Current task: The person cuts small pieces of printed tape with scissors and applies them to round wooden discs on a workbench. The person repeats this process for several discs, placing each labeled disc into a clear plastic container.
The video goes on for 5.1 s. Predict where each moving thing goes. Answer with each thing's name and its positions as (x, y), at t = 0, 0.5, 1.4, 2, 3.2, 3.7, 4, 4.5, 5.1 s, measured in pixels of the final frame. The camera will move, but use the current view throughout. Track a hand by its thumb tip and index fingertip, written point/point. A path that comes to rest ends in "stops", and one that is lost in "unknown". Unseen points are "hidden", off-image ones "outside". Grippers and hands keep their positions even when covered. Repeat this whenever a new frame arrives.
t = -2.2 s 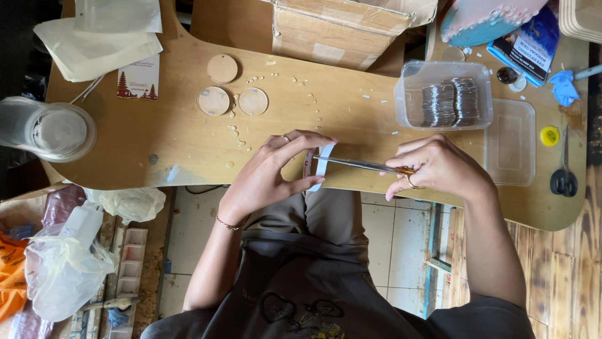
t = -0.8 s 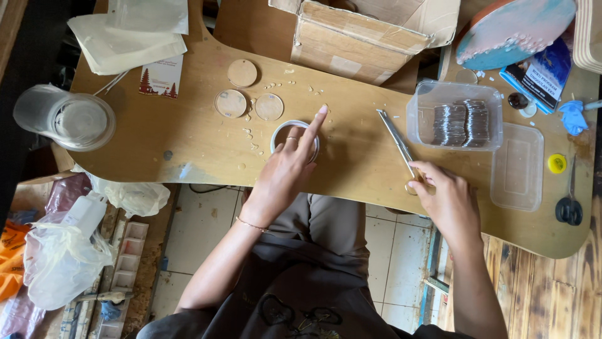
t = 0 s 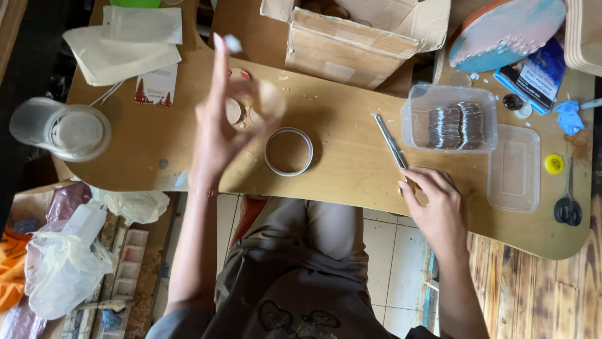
plain round wooden disc: (270, 100) (342, 235) (338, 166) (343, 174) (346, 180) (349, 183) (349, 184) (339, 178) (381, 167)
small white tape piece: (232, 43) (355, 178) (360, 179) (346, 184) (342, 183) (343, 182) (343, 184) (335, 180) (380, 168)
left hand: (273, 117)/(215, 41) (330, 255)/(351, 169) (331, 173)/(322, 160) (333, 176)/(327, 162) (343, 187)/(336, 171) (344, 187)/(336, 179) (345, 189)/(336, 181) (329, 173)/(325, 167) (343, 192)/(342, 155)
right hand: (403, 183)/(402, 169) (359, 182)/(359, 182) (361, 190)/(359, 193) (350, 191)/(347, 190) (346, 189)/(345, 190) (343, 188)/(344, 195) (341, 189)/(347, 201) (334, 194)/(339, 191) (399, 170)/(397, 166)

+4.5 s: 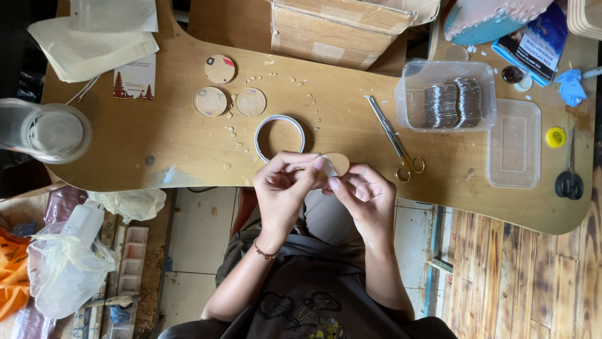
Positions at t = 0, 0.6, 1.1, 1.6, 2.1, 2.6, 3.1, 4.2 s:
white tape roll: (280, 138) (280, 138) (280, 138) (280, 138) (280, 138) (280, 138) (280, 138) (320, 152)
plain round wooden disc: (333, 165) (376, 151) (447, 83) hidden hidden hidden hidden hidden
round wooden disc with red and black print: (220, 69) (220, 69) (220, 69) (220, 69) (220, 63) (302, 131) (350, 147) (349, 150)
small white tape piece: (328, 168) (375, 152) hidden hidden hidden hidden hidden hidden
left hand: (322, 160)/(317, 155) (337, 180)/(334, 141) (262, 165)/(272, 161) (223, 137)/(232, 134) (215, 72)/(212, 40) (282, 125)/(288, 124) (250, 142)/(253, 132) (331, 182)/(329, 170)
right hand: (328, 181)/(334, 179) (395, 153)/(393, 149) (453, 82)/(447, 79) (436, 79)/(439, 74) (422, 153)/(414, 152) (356, 158)/(351, 143) (356, 156)/(352, 153) (335, 168)/(340, 156)

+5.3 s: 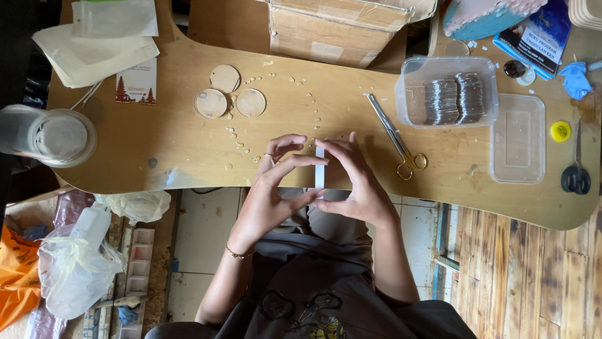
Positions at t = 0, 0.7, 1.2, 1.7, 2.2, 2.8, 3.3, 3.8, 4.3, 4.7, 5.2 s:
gold-handled metal scissors: (393, 135) (396, 138) (397, 147) (389, 180) (384, 178) (383, 178) (383, 181) (383, 186) (379, 182) stops
white tape roll: (320, 166) (329, 173) (328, 172) (326, 172) (326, 174) (325, 175) (325, 178) (327, 180) (328, 185) (321, 179) (319, 170)
small white tape piece: hidden hidden hidden hidden hidden (335, 166) (336, 166) (337, 168) (335, 159) (333, 152) (342, 152)
left hand: (323, 193)/(326, 160) (335, 192)/(344, 164) (338, 190)/(344, 157) (333, 187)/(343, 159) (334, 188)/(343, 162) (334, 190)/(344, 161) (333, 192)/(342, 162) (331, 199)/(345, 166) (332, 206)/(343, 171) (324, 200)/(334, 142) (321, 189)/(349, 142)
right hand: (313, 201)/(317, 141) (409, 170)/(414, 152) (416, 178)/(420, 165) (428, 213)/(414, 181) (415, 209)/(404, 178) (421, 193)/(408, 180) (414, 194)/(406, 197) (411, 204)/(403, 193) (407, 217)/(401, 179) (402, 215)/(394, 173) (407, 218)/(400, 178)

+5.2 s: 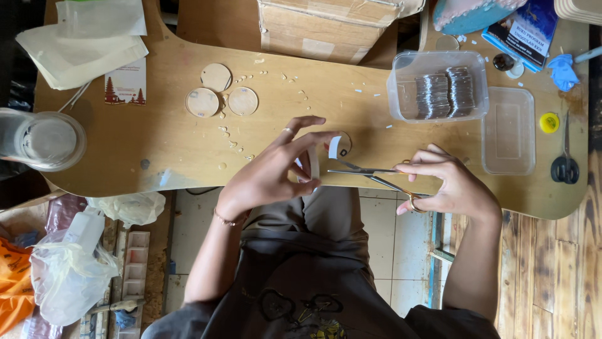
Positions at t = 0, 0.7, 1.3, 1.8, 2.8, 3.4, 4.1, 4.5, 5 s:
gold-handled metal scissors: (372, 174) (375, 171) (375, 169) (376, 168) (378, 169) (377, 168) (377, 168) (377, 169) (398, 182)
white tape roll: (311, 166) (292, 140) (290, 142) (289, 141) (278, 126) stops
left hand: (314, 185)/(340, 136) (308, 166)/(321, 142) (310, 161)/(323, 142) (311, 159)/(326, 128) (317, 146)/(333, 135) (306, 154)/(333, 139) (313, 147)/(337, 136) (317, 151)/(341, 136) (318, 154)/(341, 138)
right hand: (401, 212)/(393, 172) (399, 207)/(394, 173) (403, 204)/(396, 167) (403, 203)/(396, 167) (405, 203)/(396, 171) (403, 201)/(396, 175) (403, 202)/(397, 175) (403, 203)/(396, 176) (424, 219)/(413, 188)

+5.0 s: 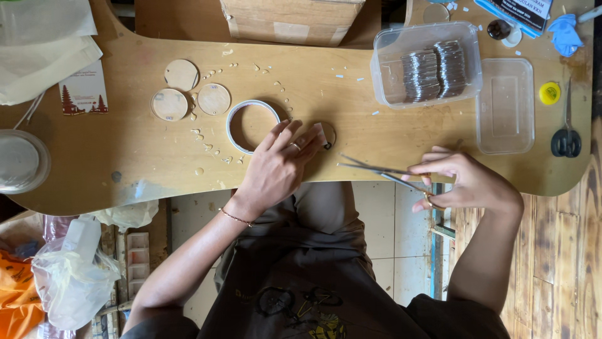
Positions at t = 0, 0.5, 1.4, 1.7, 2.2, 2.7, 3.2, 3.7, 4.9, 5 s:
gold-handled metal scissors: (388, 174) (387, 123) (357, 111) (349, 114) (341, 113) stops
round wooden disc with red and black print: (323, 136) (323, 136) (321, 138) (322, 148) (333, 166) (424, 51) hidden hidden hidden hidden
round wooden disc with small hole: (182, 75) (182, 75) (182, 75) (182, 75) (182, 75) (182, 75) (182, 75) (182, 75) (280, 160) (297, 166)
small white tape piece: (321, 134) (321, 134) (321, 136) (325, 148) hidden hidden hidden hidden hidden hidden
left hand: (299, 153)/(322, 134) (292, 174)/(326, 149) (326, 151)/(314, 125) (326, 158)/(318, 140) (333, 174)/(337, 162) (246, 170)/(257, 166) (202, 167)/(213, 162) (174, 136)/(161, 119) (280, 148)/(264, 93) (301, 157)/(287, 105)
right hand: (416, 212)/(403, 179) (392, 165)/(404, 150) (374, 148)/(377, 132) (366, 149)/(368, 132) (348, 164)/(340, 159) (430, 47)/(423, 49) (403, 59)/(395, 46) (394, 70)/(382, 64) (303, 182)/(313, 144) (299, 177)/(307, 145)

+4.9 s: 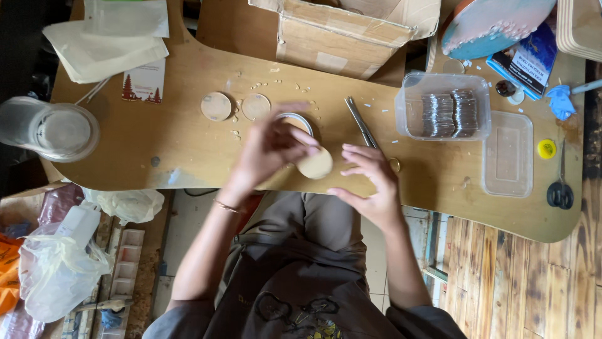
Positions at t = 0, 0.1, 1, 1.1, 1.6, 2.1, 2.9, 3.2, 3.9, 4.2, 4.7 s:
gold-handled metal scissors: (364, 130) (364, 130) (364, 130) (364, 130) (364, 130) (364, 130) (370, 141) (372, 142) (361, 175) (369, 177) (374, 192)
white tape roll: (290, 132) (290, 132) (300, 137) (311, 144) (322, 160) (322, 166) (317, 166) (318, 166) (319, 165) (326, 171) (314, 180)
round wooden disc with small hole: (315, 163) (329, 170) (341, 156) stops
left hand: (314, 154)/(310, 104) (330, 165)/(326, 117) (308, 162)/(303, 157) (315, 171)/(311, 165) (334, 191)/(326, 162) (331, 191)/(332, 168) (322, 188)/(323, 158) (323, 188)/(324, 158) (322, 191)/(323, 158) (325, 193)/(327, 168) (324, 198)/(328, 170)
right hand: (330, 187)/(346, 153) (326, 182)/(340, 154) (328, 170)/(342, 143) (338, 170)/(346, 145) (341, 164)/(342, 163) (332, 171)/(346, 146) (377, 175)/(384, 170) (388, 176)/(393, 168) (394, 214)/(385, 183) (397, 223)/(395, 180) (407, 231)/(396, 189)

